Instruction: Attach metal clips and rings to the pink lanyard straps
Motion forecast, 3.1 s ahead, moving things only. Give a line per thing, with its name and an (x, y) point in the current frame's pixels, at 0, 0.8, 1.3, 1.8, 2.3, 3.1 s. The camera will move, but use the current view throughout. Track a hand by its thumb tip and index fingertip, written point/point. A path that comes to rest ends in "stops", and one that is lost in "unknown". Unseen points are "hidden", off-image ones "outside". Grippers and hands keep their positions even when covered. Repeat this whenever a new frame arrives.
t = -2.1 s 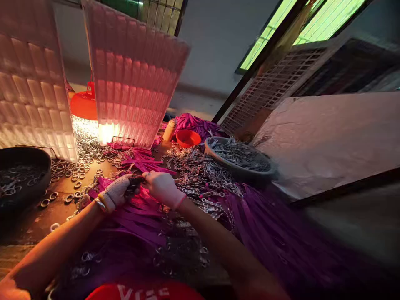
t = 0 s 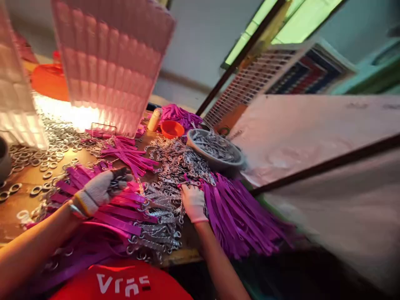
handful of metal rings: (117, 182) (111, 192) (114, 189) (127, 163) (125, 171) (120, 184)
left hand: (125, 171)/(126, 172) (117, 181)/(117, 184) (124, 182)/(122, 185) (139, 158)/(136, 163) unknown
right hand: (184, 189)/(182, 187) (121, 181)/(114, 173) (129, 181)/(135, 186) (154, 161)/(154, 170) (156, 171)/(151, 170) (130, 177)/(128, 172)

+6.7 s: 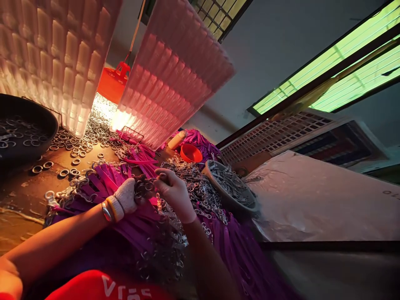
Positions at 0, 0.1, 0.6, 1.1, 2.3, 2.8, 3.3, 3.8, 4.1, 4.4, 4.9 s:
handful of metal rings: (143, 189) (142, 191) (142, 194) (136, 181) (150, 168) (156, 166) (162, 164) (148, 186) stops
left hand: (145, 179)/(150, 183) (145, 181)/(150, 182) (149, 187)/(153, 185) (142, 175)/(149, 174) (158, 164)/(160, 166) (175, 159)/(171, 157) (169, 166)/(163, 168) (159, 183)/(151, 187) (160, 184)/(149, 190) (153, 190)/(150, 194) (154, 189)/(149, 195)
right hand: (155, 182)/(153, 175) (156, 180)/(156, 173) (159, 180)/(157, 176) (159, 177)/(158, 175) (165, 187)/(161, 196) (160, 192)/(156, 199) (171, 188)/(167, 179) (162, 186)/(158, 179) (160, 189)/(156, 183) (159, 186)/(156, 181) (148, 191)/(151, 187)

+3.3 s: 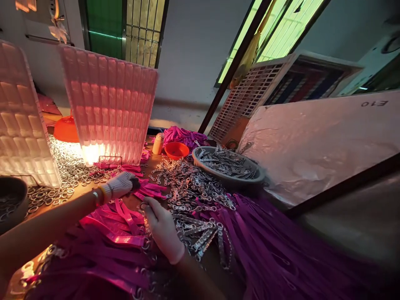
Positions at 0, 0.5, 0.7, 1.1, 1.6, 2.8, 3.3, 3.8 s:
handful of metal rings: (134, 184) (117, 217) (118, 218) (123, 218) (121, 218) (121, 225) (115, 222) (118, 227)
left hand: (141, 183)/(137, 187) (127, 208)/(124, 214) (128, 208)/(121, 219) (130, 216)/(129, 221) (129, 215)/(128, 223) (129, 226)/(131, 230) (125, 211)/(122, 217) (129, 210)/(131, 214)
right hand: (146, 206)/(142, 198) (134, 209)/(130, 202) (135, 212)/(133, 207) (135, 208)/(133, 204) (126, 218)/(131, 212) (129, 212)/(124, 200) (134, 209)/(128, 206) (133, 218)/(137, 221)

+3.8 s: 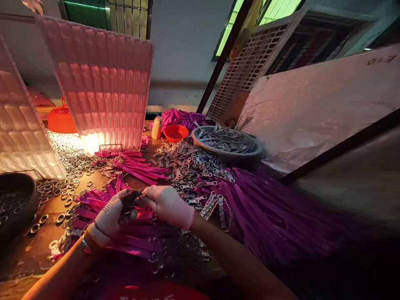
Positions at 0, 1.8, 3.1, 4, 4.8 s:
handful of metal rings: (128, 208) hidden (129, 194) (125, 199) (105, 190)
pink lanyard strap with clip: hidden hidden (137, 194) (133, 200) (122, 190)
right hand: (141, 199)/(144, 201) (168, 181)/(163, 184) (139, 191)/(137, 179) (134, 193)/(133, 179) (133, 198)/(134, 187)

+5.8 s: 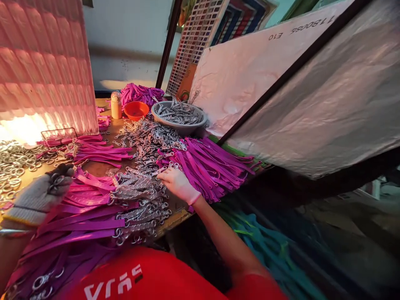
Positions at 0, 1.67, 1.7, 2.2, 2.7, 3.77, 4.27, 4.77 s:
handful of metal rings: (59, 179) (78, 196) (78, 195) (87, 162) hidden (85, 185) (86, 186) (29, 180)
left hand: (64, 176)/(68, 173) (85, 181)/(86, 188) (84, 180)/(86, 186) (94, 153)/(94, 157) (118, 169)/(116, 168) (95, 182)/(96, 184) (94, 183)/(92, 189) (43, 180)/(47, 169)
right hand: (161, 180)/(156, 179) (96, 173)/(90, 166) (97, 172)/(92, 165) (92, 159)/(101, 158) (133, 156)/(129, 157) (96, 180)/(92, 169) (94, 185)/(96, 180) (142, 173)/(138, 171)

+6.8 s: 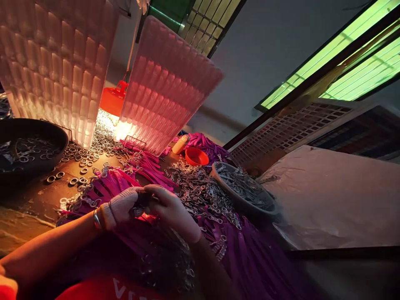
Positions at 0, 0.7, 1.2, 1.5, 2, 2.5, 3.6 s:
handful of metal rings: (141, 203) (146, 204) (150, 208) (145, 205) (144, 203) (134, 187) (142, 201)
left hand: (149, 198)/(149, 200) (152, 204)/(156, 203) (162, 219)/(164, 215) (158, 208)/(157, 200) (151, 203)/(155, 201) (140, 185)/(143, 183) (148, 206)/(146, 205)
right hand: (152, 205)/(142, 190) (156, 197)/(152, 190) (160, 191)/(156, 185) (155, 188)/(153, 184) (157, 193)/(150, 186) (162, 195)/(160, 190) (152, 200)/(153, 204)

